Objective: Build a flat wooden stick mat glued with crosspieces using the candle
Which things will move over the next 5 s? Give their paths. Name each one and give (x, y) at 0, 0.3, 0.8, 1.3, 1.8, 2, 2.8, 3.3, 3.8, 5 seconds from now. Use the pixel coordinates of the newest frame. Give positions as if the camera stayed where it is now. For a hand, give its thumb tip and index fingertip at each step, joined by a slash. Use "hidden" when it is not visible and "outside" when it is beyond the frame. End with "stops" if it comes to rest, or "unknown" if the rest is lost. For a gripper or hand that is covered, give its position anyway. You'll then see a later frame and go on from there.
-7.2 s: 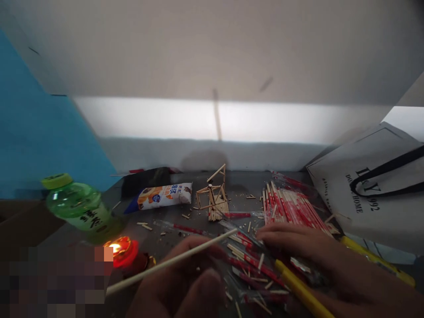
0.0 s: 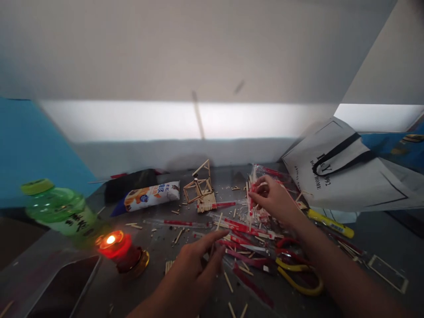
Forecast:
wooden stick: (215, 237) (220, 235) (223, 238) (221, 249) (210, 254) (209, 257) (205, 249) (211, 268) (184, 270) (181, 243)
wooden stick: (250, 203) (243, 210) (245, 221) (294, 156) (253, 199) (255, 207) (233, 210) (235, 221) (221, 265) (216, 248)
clear and red plastic wrapper: (250, 203) (243, 210) (242, 226) (237, 239) (232, 244) (232, 246) (229, 248) (228, 257) hidden hidden
left hand: (227, 244)/(229, 233) (232, 249)/(232, 267) (232, 260)/(228, 281) (231, 272)/(230, 280) (225, 240)/(232, 242) (229, 243)/(232, 249) (227, 249)/(218, 274) (214, 247)/(223, 248) (187, 256)/(182, 251) (185, 246)/(190, 243)
right hand: (248, 194)/(250, 189) (244, 208)/(246, 203) (258, 180)/(250, 192) (339, 145)/(322, 148) (254, 211)/(235, 198) (245, 228)/(223, 211) (237, 208)/(239, 217) (230, 221)/(231, 230) (215, 293)/(198, 274) (209, 256)/(202, 254)

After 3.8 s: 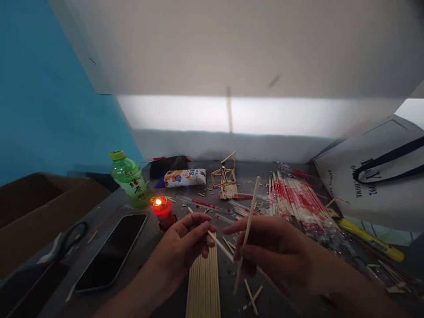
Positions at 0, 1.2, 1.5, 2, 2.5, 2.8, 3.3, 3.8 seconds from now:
wooden stick: (212, 235) (208, 217) (206, 208) (204, 207) (206, 207) (207, 208) (208, 206) (211, 210)
wooden stick: (246, 235) (241, 223) (240, 224) (238, 226) (237, 227) (237, 227) (228, 244) (226, 243)
left hand: (215, 224)/(210, 222) (211, 219)/(215, 218) (212, 219)/(214, 215) (211, 219)/(216, 211) (212, 219)/(218, 214) stops
right hand: (241, 253)/(226, 237) (235, 227)/(228, 226) (234, 229)/(227, 226) (233, 229)/(227, 228) (232, 229)/(226, 229) (230, 230)/(225, 230) (223, 248)/(220, 255) (224, 252)/(222, 260)

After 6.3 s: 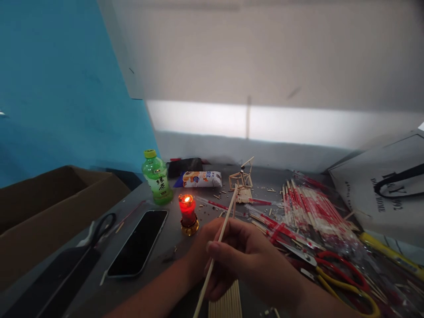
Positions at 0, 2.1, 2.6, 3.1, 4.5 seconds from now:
wooden stick: (217, 249) (207, 256) (204, 264) (199, 276) (200, 295)
right hand: (208, 246)/(204, 240) (210, 240)/(196, 260) (205, 250)/(192, 270) (200, 259)/(192, 278) (200, 273)/(192, 295)

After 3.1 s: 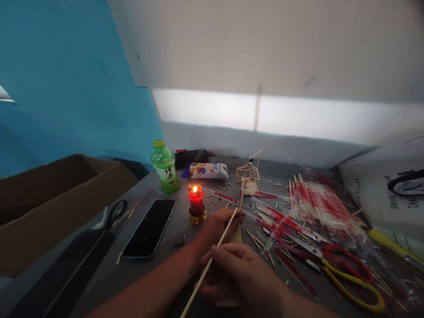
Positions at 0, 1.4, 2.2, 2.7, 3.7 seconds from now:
wooden stick: (242, 201) (243, 204) hidden hidden (273, 230)
wooden stick: (211, 261) (209, 278) (247, 281) (282, 283) (282, 283)
left hand: (244, 219)/(244, 209) (245, 222)/(245, 216) (246, 224)/(251, 223) (269, 266)/(267, 279) (269, 241)/(265, 248)
right hand: (212, 246)/(203, 262) (209, 259)/(202, 278) (243, 274)/(233, 301) (273, 288)/(260, 317) unknown

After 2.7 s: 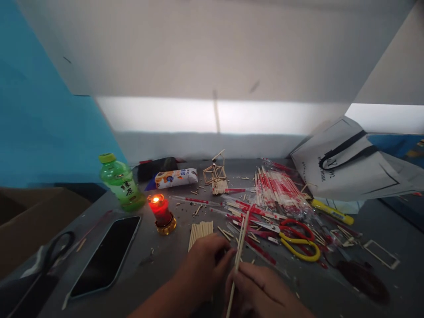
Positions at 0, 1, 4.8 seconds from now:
wooden stick: hidden (233, 221) (239, 228)
left hand: (234, 253)/(233, 265) (228, 231)/(228, 238) (228, 244)/(224, 277)

